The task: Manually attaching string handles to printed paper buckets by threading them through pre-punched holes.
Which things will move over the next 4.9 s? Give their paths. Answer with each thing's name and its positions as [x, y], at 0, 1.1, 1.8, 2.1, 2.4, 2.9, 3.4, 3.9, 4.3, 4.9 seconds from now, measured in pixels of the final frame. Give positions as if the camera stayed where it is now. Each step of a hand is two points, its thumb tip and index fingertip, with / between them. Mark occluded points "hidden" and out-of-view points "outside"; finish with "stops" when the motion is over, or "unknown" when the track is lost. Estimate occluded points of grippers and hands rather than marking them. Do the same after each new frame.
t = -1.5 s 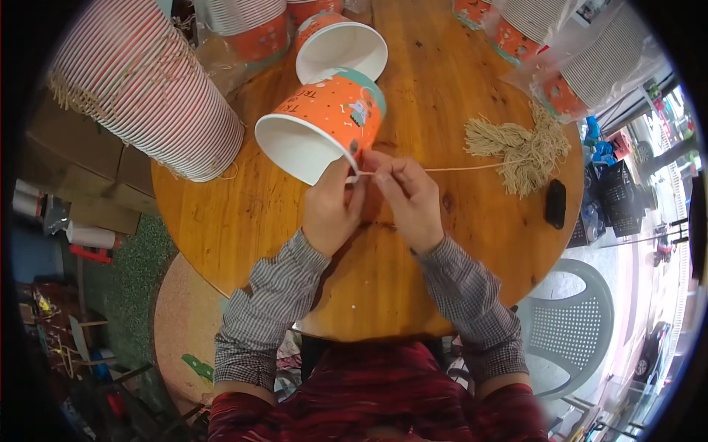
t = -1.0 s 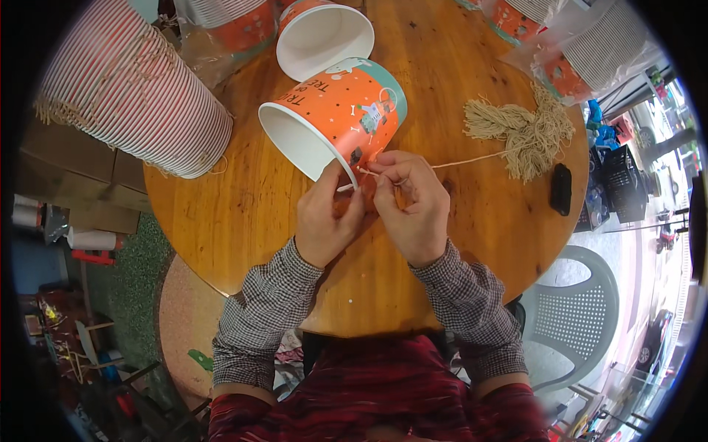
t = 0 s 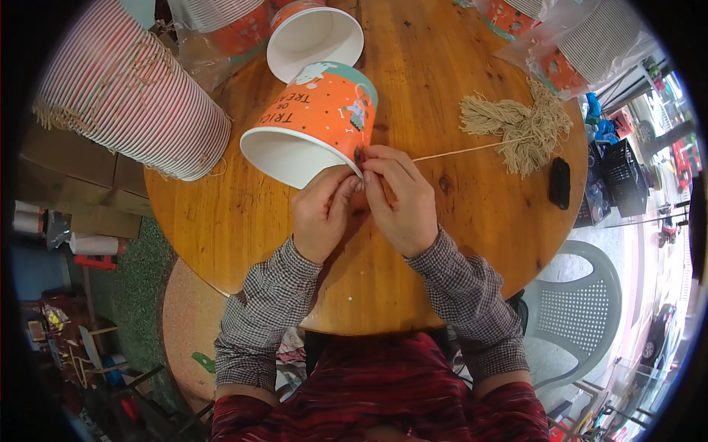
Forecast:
orange printed paper bucket: [312, 125] [283, 126] [312, 125] [304, 125] [302, 127] [291, 131] [302, 129] [295, 131] stops
beige twine string: [431, 157] [430, 168] [437, 159] [432, 158] [430, 160] [417, 166] [403, 181] [404, 172] stops
left hand: [354, 181]/[356, 171] [360, 146]/[360, 137] [375, 163]/[376, 158] [371, 158]/[373, 151] [371, 161]/[374, 152] [364, 159]/[370, 149] [372, 164]/[375, 150] [374, 163]/[376, 153] [369, 162]/[370, 154] [373, 167]/[374, 157]
right hand: [370, 178]/[372, 165] [382, 169]/[382, 158] [397, 156]/[401, 153] [382, 169]/[387, 161] [399, 155]/[397, 159] [390, 179]/[389, 168] [398, 164]/[396, 154] [390, 169]/[390, 165] [386, 175]/[390, 167] [393, 172]/[395, 164]

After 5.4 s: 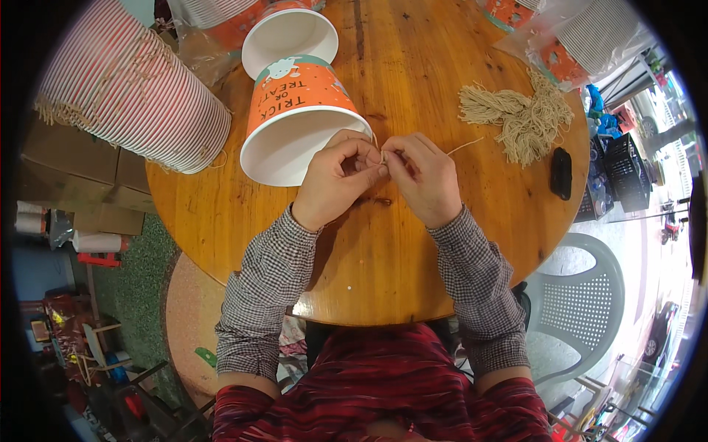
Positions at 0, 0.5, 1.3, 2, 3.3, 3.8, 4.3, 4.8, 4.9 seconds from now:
orange printed paper bucket: [303, 119] [300, 120] [294, 122] [291, 122] [275, 129] [267, 132] [276, 128] [311, 95] [323, 104]
beige twine string: [398, 164] [393, 157] [392, 169] [390, 157] [373, 178] [361, 194] [345, 240] [338, 255] [336, 263]
left hand: [380, 164]/[379, 162] [371, 155]/[377, 152] [370, 161]/[371, 155] [371, 159]/[371, 158] [361, 163]/[375, 166] [347, 169]/[360, 170] [333, 159]/[343, 158] [332, 149]/[347, 152] [336, 151]/[350, 153]
right hand: [391, 157]/[391, 149] [389, 157]/[386, 150] [393, 149]/[392, 154] [396, 151]/[396, 155] [377, 190]/[381, 189] [371, 207]/[374, 204] [358, 274]/[363, 270] [351, 297]/[347, 290] [348, 308]/[343, 305]

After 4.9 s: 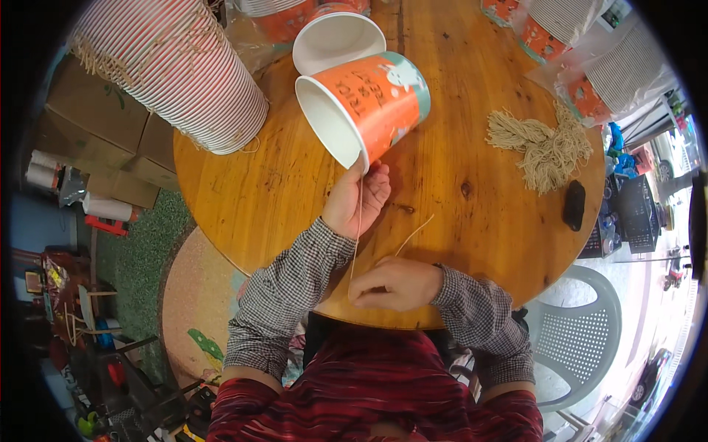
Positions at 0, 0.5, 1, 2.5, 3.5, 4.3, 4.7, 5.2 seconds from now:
orange printed paper bucket: [361, 108] [399, 168] [407, 206] [407, 206] [407, 206] [381, 181] [385, 173] [374, 167]
beige twine string: [354, 260] [474, 183] [473, 161] [464, 238] [431, 186] [426, 138] [431, 126] [436, 142]
left hand: [368, 154]/[381, 159] [335, 147]/[339, 105] [385, 201]/[383, 175] [366, 209]/[344, 173] [429, 285]/[433, 249] [370, 219]/[376, 198] [372, 217]/[378, 198] [399, 231]/[408, 210]
right hand: [360, 305]/[355, 301] [566, 255]/[567, 164] [520, 195]/[520, 147] [569, 222]/[560, 217] [510, 201]/[506, 198] [429, 228]/[428, 224] [416, 257]/[420, 249] [400, 268]/[405, 266]

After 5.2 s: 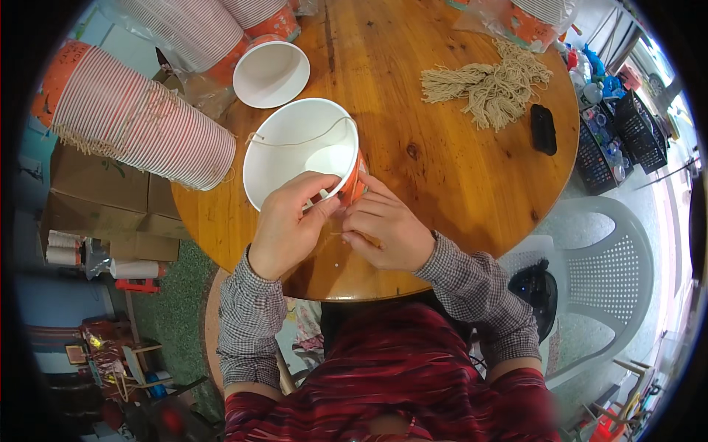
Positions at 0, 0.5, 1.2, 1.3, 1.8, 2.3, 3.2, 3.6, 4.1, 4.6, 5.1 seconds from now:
orange printed paper bucket: [305, 158] [313, 154] [311, 154] [311, 153] [311, 153] [312, 158] [325, 150] [325, 154] [342, 158] [345, 158] [341, 163]
beige twine string: [345, 118] [361, 126] [334, 157] [334, 156] [336, 155] [298, 167] [359, 134] [351, 139] [338, 157] [336, 153] [341, 151]
left hand: [333, 202]/[337, 182] [341, 196]/[347, 180] [344, 198]/[347, 176] [343, 197]/[348, 174] [345, 199]/[352, 186] [342, 201]/[340, 196] [330, 202]/[332, 193] [328, 191]/[331, 188] [334, 200]/[336, 199] [336, 197]/[338, 191] [327, 193]/[333, 179]
right hand: [353, 237]/[354, 232] [362, 238]/[366, 237] [370, 195]/[371, 190] [369, 194]/[370, 188] [361, 196]/[363, 185] [354, 176]/[349, 171] [343, 188]/[338, 181] [345, 175]/[342, 163] [375, 151]/[353, 135] [362, 185]/[361, 181] [345, 198]/[340, 188]

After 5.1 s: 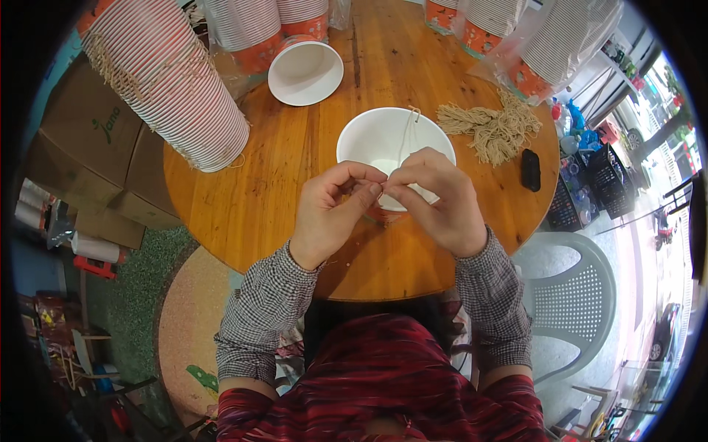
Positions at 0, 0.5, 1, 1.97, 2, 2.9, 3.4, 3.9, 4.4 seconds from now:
orange printed paper bucket: [395, 162] [396, 163] [396, 161] [393, 162] [393, 162] [391, 161] [392, 162] [380, 166] [378, 165]
beige twine string: [400, 152] [399, 152] [413, 153] [415, 156] [416, 156] [404, 153] [397, 154] stops
left hand: [378, 187]/[383, 175] [374, 182]/[374, 167] [369, 185]/[370, 173] [369, 192]/[372, 184] [369, 193]/[372, 184] [370, 183]/[374, 186] [360, 184]/[366, 180] [349, 181]/[356, 182] [364, 205]/[364, 189]
right hand: [397, 193]/[397, 183] [393, 193]/[391, 186] [390, 196]/[391, 193] [393, 197]/[393, 193] [393, 197]/[393, 193] [384, 198]/[384, 182] [390, 185]/[390, 175] [383, 186]/[390, 180] [384, 177]/[396, 177]

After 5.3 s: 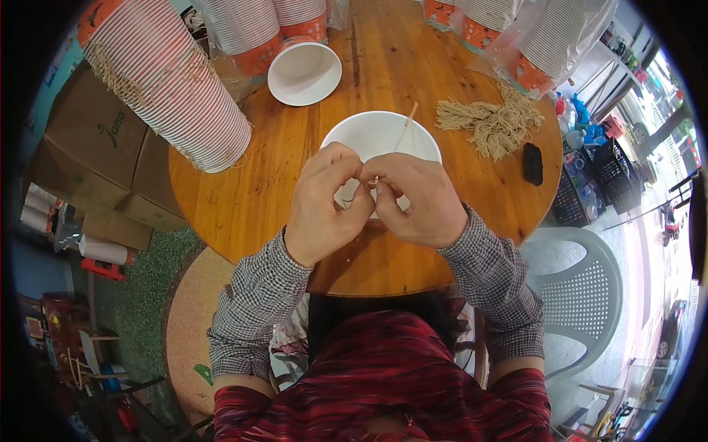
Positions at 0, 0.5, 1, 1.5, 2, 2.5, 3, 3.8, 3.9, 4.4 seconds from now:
orange printed paper bucket: [381, 166] [398, 174] [401, 164] [402, 164] [400, 165] [394, 160] [398, 161] [398, 158] [403, 157] [409, 155]
beige twine string: [396, 148] [433, 167] [473, 155] [473, 141] [461, 135] [465, 133] [462, 131] [480, 141] [480, 146] [467, 150]
left hand: [364, 185]/[365, 178] [353, 199]/[356, 193] [382, 212]/[387, 204] [393, 222]/[397, 205] [402, 222]/[402, 210] [403, 216]/[403, 208] [411, 216]/[410, 208] [411, 213]/[414, 204] [414, 211]/[418, 202] [418, 213]/[425, 197]
right hand: [382, 188]/[369, 171] [443, 175]/[439, 156] [481, 157]/[481, 150] [479, 144]/[477, 139] [465, 134]/[463, 131] [470, 133]/[467, 129] [465, 131]/[462, 129] [488, 141]/[485, 135] [486, 147]/[484, 142] [472, 147]/[469, 143]

